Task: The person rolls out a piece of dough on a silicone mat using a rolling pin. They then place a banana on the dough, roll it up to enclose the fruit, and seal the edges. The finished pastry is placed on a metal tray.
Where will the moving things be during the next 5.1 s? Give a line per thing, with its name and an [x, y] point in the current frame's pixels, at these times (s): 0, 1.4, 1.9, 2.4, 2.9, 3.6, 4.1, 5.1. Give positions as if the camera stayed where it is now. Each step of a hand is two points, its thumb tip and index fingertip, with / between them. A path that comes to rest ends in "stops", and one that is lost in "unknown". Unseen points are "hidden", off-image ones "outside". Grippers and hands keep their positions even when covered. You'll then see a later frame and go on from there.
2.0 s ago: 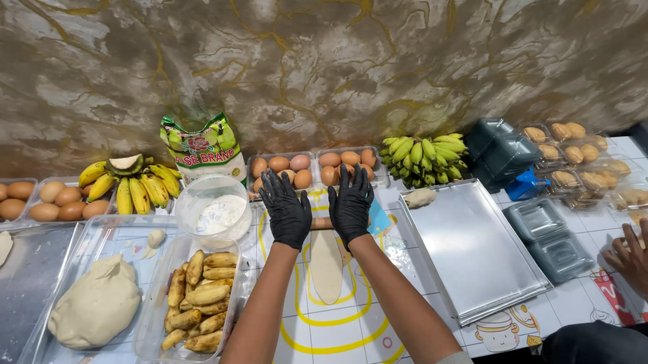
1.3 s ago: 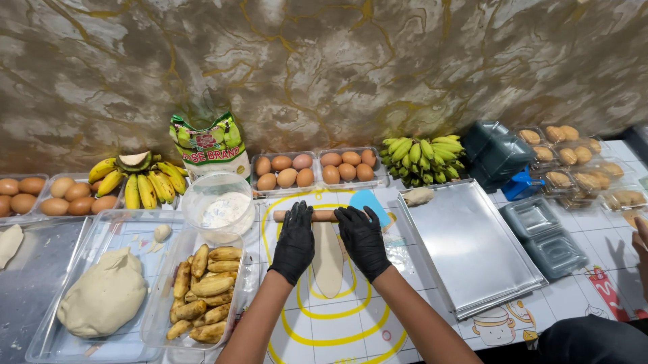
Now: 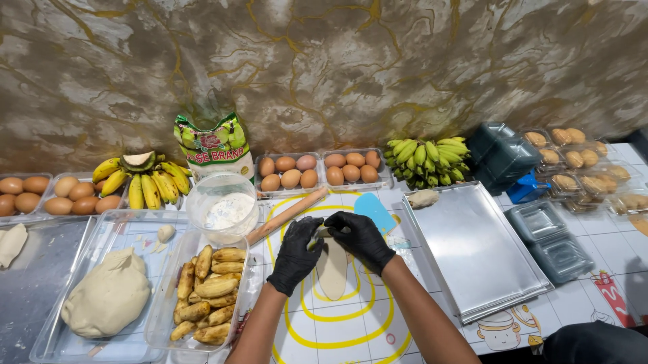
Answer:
flat oblong piece of dough: [331, 263] [337, 265] [342, 266] [342, 264] [342, 274] [311, 266] [311, 265] [325, 264]
left hand: [322, 238]/[322, 218] [328, 266]/[327, 265] [332, 270]/[328, 280] [341, 286]/[340, 284] [338, 300]/[341, 290] [306, 304]/[306, 279] [312, 306]/[316, 293] [328, 302]/[329, 298]
right hand: [327, 233]/[328, 229] [344, 248]/[334, 247] [352, 245]/[344, 240] [351, 236]/[345, 233] [342, 239]/[336, 240] [307, 235]/[312, 233] [310, 232]/[311, 230] [323, 231]/[321, 225]

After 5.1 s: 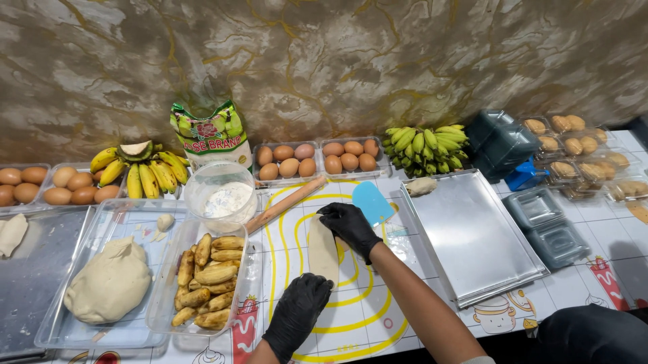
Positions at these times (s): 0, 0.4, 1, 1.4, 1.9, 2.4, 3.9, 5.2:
wooden rolling pin: [287, 203] [287, 203] [287, 203] [287, 203] [287, 203] [334, 244] [329, 256] [329, 275]
flat oblong piece of dough: [323, 253] [330, 252] [332, 255] [332, 256] [333, 259] [331, 265] stops
left hand: [326, 289]/[327, 285] [334, 289]/[333, 288] [336, 293]/[339, 291] [337, 307]/[345, 292] [296, 241]/[299, 222] [314, 259]/[324, 235] [311, 242]/[303, 219] [317, 274]/[305, 246]
right hand: [321, 220]/[319, 214] [329, 216]/[325, 209] [322, 221]/[319, 210] [332, 217]/[326, 209] [325, 267]/[322, 233] [348, 239]/[345, 218] [342, 241]/[344, 216] [347, 267]/[349, 238]

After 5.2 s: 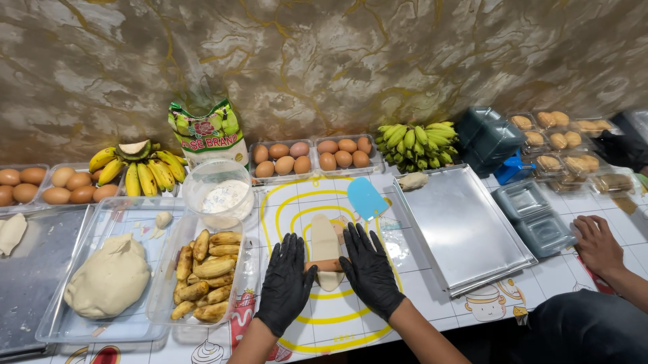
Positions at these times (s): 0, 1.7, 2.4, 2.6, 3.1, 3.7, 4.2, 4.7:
wooden rolling pin: [325, 266] [331, 296] [331, 297] [326, 270] [324, 243] [325, 247] [325, 250] [325, 235]
left hand: [314, 266]/[301, 239] [315, 319]/[308, 287] [306, 309]/[309, 288] [303, 275]/[303, 264] [303, 221]/[294, 198] [308, 229]/[299, 208] [309, 238]/[300, 215] [302, 210]/[296, 190]
right hand: [342, 259]/[344, 231] [356, 312]/[356, 282] [364, 293]/[356, 277] [353, 264]/[347, 258] [338, 213]/[339, 193] [335, 223]/[338, 201] [337, 232]/[334, 211] [334, 205]/[335, 188]

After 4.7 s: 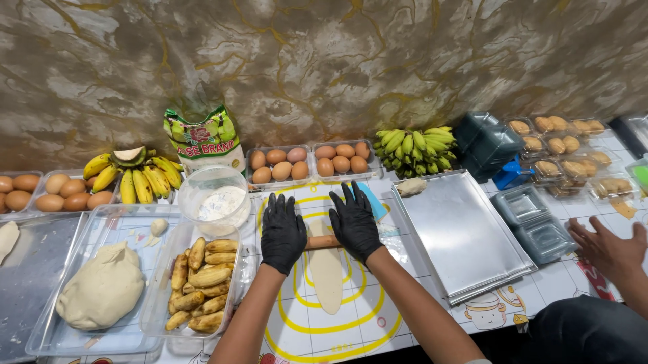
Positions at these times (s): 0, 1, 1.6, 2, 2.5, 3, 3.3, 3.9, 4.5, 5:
wooden rolling pin: [322, 242] [321, 237] [320, 228] [319, 216] [317, 214] [315, 205] [317, 203] [318, 204] [320, 244] [318, 226]
left hand: [299, 216]/[292, 196] [296, 210]/[291, 198] [295, 197]/[278, 174] [293, 177]/[273, 156] [289, 173]/[277, 154] [291, 159]/[283, 141] [300, 186]/[295, 183] [298, 217]/[300, 199] [299, 230]/[296, 207] [297, 199]/[287, 176]
right hand: [331, 211]/[332, 194] [339, 205]/[339, 184] [344, 186]/[348, 169] [343, 173]/[336, 153] [341, 172]/[332, 150] [332, 157]/[321, 138] [332, 183]/[329, 179] [337, 207]/[331, 192] [332, 232]/[334, 219] [328, 199]/[331, 178]

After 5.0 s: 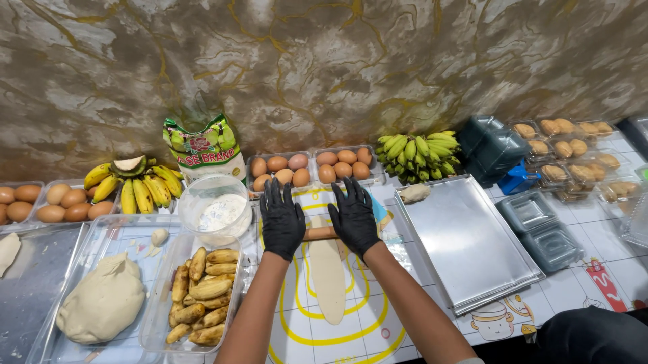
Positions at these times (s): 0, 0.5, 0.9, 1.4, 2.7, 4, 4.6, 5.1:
wooden rolling pin: [320, 234] [319, 228] [316, 212] [319, 227] [326, 245] [325, 283] [326, 295] [330, 323]
left hand: [298, 205]/[288, 183] [298, 196]/[282, 174] [295, 172]/[285, 154] [303, 225]/[300, 221] [310, 253]/[307, 237] [309, 272]/[303, 246] [313, 299]/[307, 271] [320, 359]/[315, 322]
right hand: [330, 206]/[333, 185] [328, 195]/[333, 174] [330, 167]/[334, 156] [329, 201]/[336, 196] [343, 243]/[343, 233] [335, 271]/[339, 242] [343, 296]/[343, 266] [354, 350]/[354, 315]

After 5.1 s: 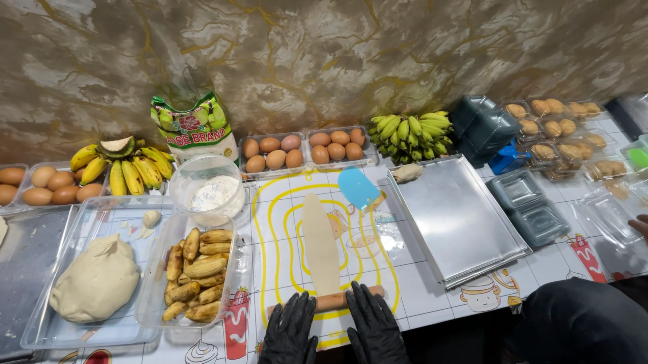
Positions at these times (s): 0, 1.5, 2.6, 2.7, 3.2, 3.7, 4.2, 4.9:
wooden rolling pin: [326, 302] [323, 270] [317, 229] [316, 226] [319, 244] [317, 239] [316, 209] [316, 205]
left hand: [316, 337]/[311, 301] [297, 260]/[296, 244] [289, 186]/[282, 177] [291, 182]/[285, 175] [305, 232]/[298, 231] [318, 269]/[302, 237] [306, 201]/[293, 176] [308, 195]/[291, 169]
right hand: [350, 327]/[349, 293] [347, 252]/[350, 251] [330, 184]/[330, 180] [331, 177]/[333, 174] [329, 222]/[337, 218] [335, 264]/[340, 234] [325, 204]/[329, 178] [321, 199]/[325, 171]

